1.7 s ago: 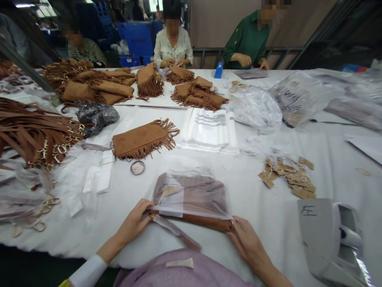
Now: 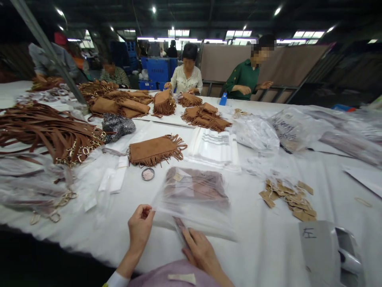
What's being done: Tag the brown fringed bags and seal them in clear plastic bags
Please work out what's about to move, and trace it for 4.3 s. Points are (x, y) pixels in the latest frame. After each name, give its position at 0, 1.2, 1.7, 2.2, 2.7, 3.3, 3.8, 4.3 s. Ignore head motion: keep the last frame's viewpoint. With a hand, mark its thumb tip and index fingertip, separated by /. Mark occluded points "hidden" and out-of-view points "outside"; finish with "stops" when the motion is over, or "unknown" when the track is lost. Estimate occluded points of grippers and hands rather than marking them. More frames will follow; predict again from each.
brown fringed bag: (195, 188) hidden hidden (180, 228) (181, 239) (195, 252) stops
clear plastic bag: (195, 201) hidden hidden (181, 228) (177, 236) (187, 236) (190, 239) (189, 242)

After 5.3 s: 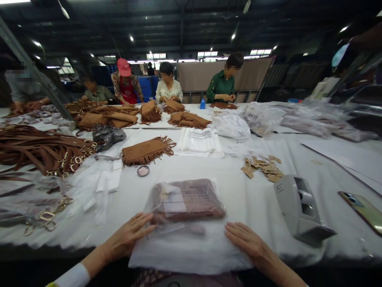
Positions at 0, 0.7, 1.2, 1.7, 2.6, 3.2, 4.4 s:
clear plastic bag: (187, 223) (185, 207) (184, 211) (183, 211) (182, 213) stops
left hand: (142, 234)/(153, 226) (148, 214)/(152, 219) (145, 204)/(147, 207) (144, 204)/(143, 216) (194, 234)/(203, 223) (204, 240)/(209, 223) (204, 239)/(208, 220)
right hand: (240, 239)/(226, 232) (225, 212)/(225, 218) (223, 209)/(225, 220) (222, 210)/(225, 223) (223, 215)/(223, 224) (353, 229)/(343, 233) (231, 217)/(229, 223)

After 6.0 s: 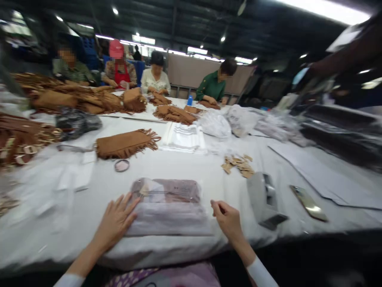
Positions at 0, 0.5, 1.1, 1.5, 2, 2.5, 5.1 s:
clear plastic bag: (166, 207) (162, 213) (163, 214) (166, 207) (164, 205) (165, 203) hidden
left hand: (135, 214)/(139, 200) (129, 216)/(136, 202) (132, 215)/(137, 200) (136, 210)/(139, 194) (135, 209)/(138, 193) (136, 209)/(138, 193) (125, 138)/(125, 135)
right hand: (218, 202)/(218, 211) (287, 211)/(282, 216) (277, 229)/(273, 236) (177, 204)/(179, 210) (143, 202)/(142, 204) (154, 182)/(155, 172) unknown

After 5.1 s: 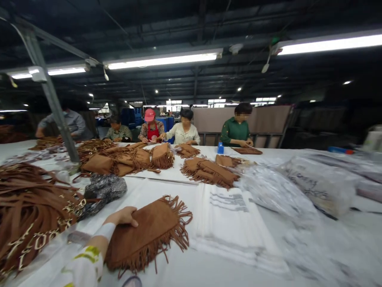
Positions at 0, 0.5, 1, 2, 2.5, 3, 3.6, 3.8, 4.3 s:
brown fringed bag: (145, 231) (173, 199) outside outside outside outside outside outside outside
left hand: (135, 225)/(138, 217) (159, 203)/(160, 202) unknown

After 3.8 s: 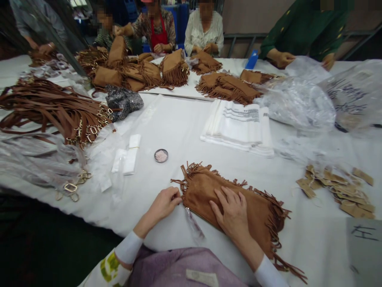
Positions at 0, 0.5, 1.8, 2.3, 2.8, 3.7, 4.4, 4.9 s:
brown fringed bag: (230, 209) (233, 210) (218, 211) (220, 210) (222, 210) (232, 210) (233, 207) (232, 204)
brown paper hang tag: hidden hidden hidden (331, 197) (295, 199) (223, 202) (214, 201) (213, 200)
left hand: (180, 199)/(178, 202) (183, 204)/(186, 194) unknown
right hand: (213, 202)/(215, 191) (213, 207)/(215, 196) (215, 218)/(219, 204) (326, 206)/(306, 194) (287, 195)/(281, 195) (185, 203)/(186, 210) (179, 203)/(181, 208) (182, 203)/(182, 204)

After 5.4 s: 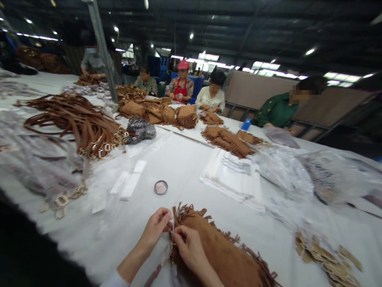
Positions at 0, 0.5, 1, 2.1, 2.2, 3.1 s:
brown fringed bag: (224, 251) (225, 236) (212, 255) (216, 264) (213, 263) (202, 263)
brown paper hang tag: hidden hidden hidden (147, 224) (134, 219) (140, 235)

